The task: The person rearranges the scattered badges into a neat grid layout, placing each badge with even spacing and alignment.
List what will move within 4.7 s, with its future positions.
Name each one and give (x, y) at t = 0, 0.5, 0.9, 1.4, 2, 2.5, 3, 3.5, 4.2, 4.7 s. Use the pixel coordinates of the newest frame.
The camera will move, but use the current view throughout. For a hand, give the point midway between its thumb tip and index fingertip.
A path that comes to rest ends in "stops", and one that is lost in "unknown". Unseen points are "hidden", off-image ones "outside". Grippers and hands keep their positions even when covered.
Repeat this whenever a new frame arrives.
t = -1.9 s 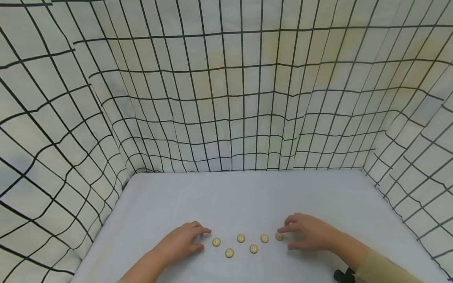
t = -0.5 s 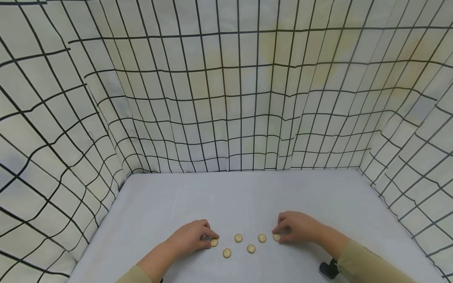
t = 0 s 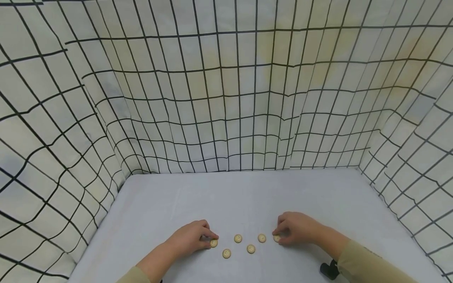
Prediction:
round cream badge: (277, 237) (277, 237) (273, 234) (264, 223) (248, 211) (233, 200) (223, 195) stops
right hand: (266, 238) (266, 238) (263, 234) (255, 224) (238, 212) (223, 201) (214, 196) (213, 195) (214, 195) (220, 201)

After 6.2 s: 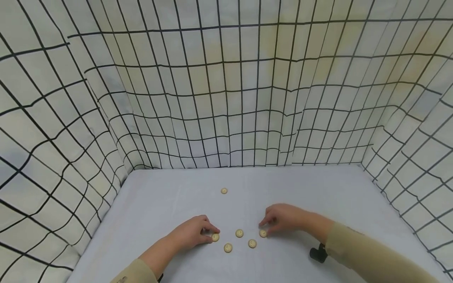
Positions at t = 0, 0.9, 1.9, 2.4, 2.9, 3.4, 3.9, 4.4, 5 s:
round cream badge: (263, 233) (263, 234) (263, 227) (259, 216) (253, 205) (246, 196) (245, 190) stops
right hand: (254, 230) (253, 233) (253, 227) (250, 216) (244, 206) (237, 196) (236, 191) stops

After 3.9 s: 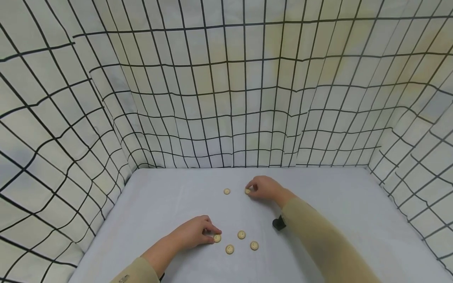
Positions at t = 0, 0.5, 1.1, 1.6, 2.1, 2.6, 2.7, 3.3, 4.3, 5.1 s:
right hand: (239, 192) (239, 191) (239, 190) (238, 189) (237, 190) (238, 196) (239, 199) (246, 219) (245, 243) (245, 246)

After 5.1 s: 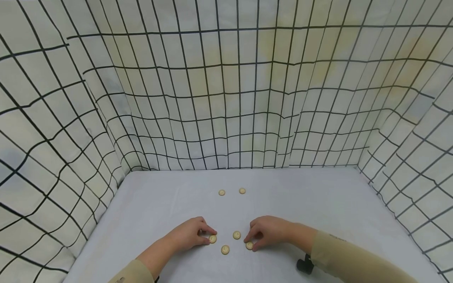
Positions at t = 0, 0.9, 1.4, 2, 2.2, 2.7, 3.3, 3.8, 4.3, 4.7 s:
round cream badge: (249, 245) (252, 236) (259, 216) (262, 196) (263, 191) stops
right hand: (240, 246) (243, 237) (250, 217) (253, 197) (253, 193) (253, 190) (253, 190) (252, 190) (253, 190) (252, 195)

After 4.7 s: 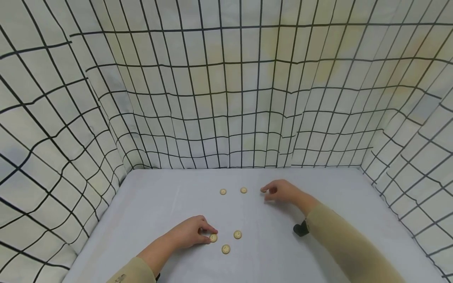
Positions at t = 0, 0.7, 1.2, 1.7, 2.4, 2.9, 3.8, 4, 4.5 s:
round cream badge: (237, 234) (237, 234) (237, 234) (237, 234) (237, 234) (237, 234) (238, 232) (240, 231) (248, 221)
right hand: (254, 195) (240, 215) (228, 234) (227, 235) (227, 235) (228, 235) (229, 233) (231, 231) (239, 222)

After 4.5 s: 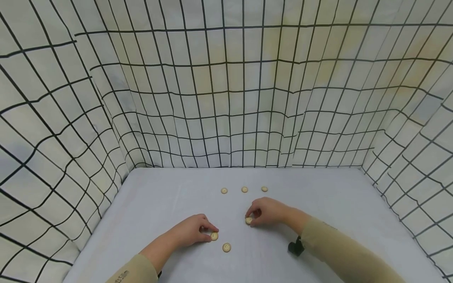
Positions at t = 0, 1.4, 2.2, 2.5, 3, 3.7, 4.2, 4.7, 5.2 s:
round cream badge: (249, 220) (267, 201) stops
right hand: (240, 221) (257, 201) (257, 200) (256, 200) (250, 206) (234, 227) (223, 242) (218, 246) (218, 247)

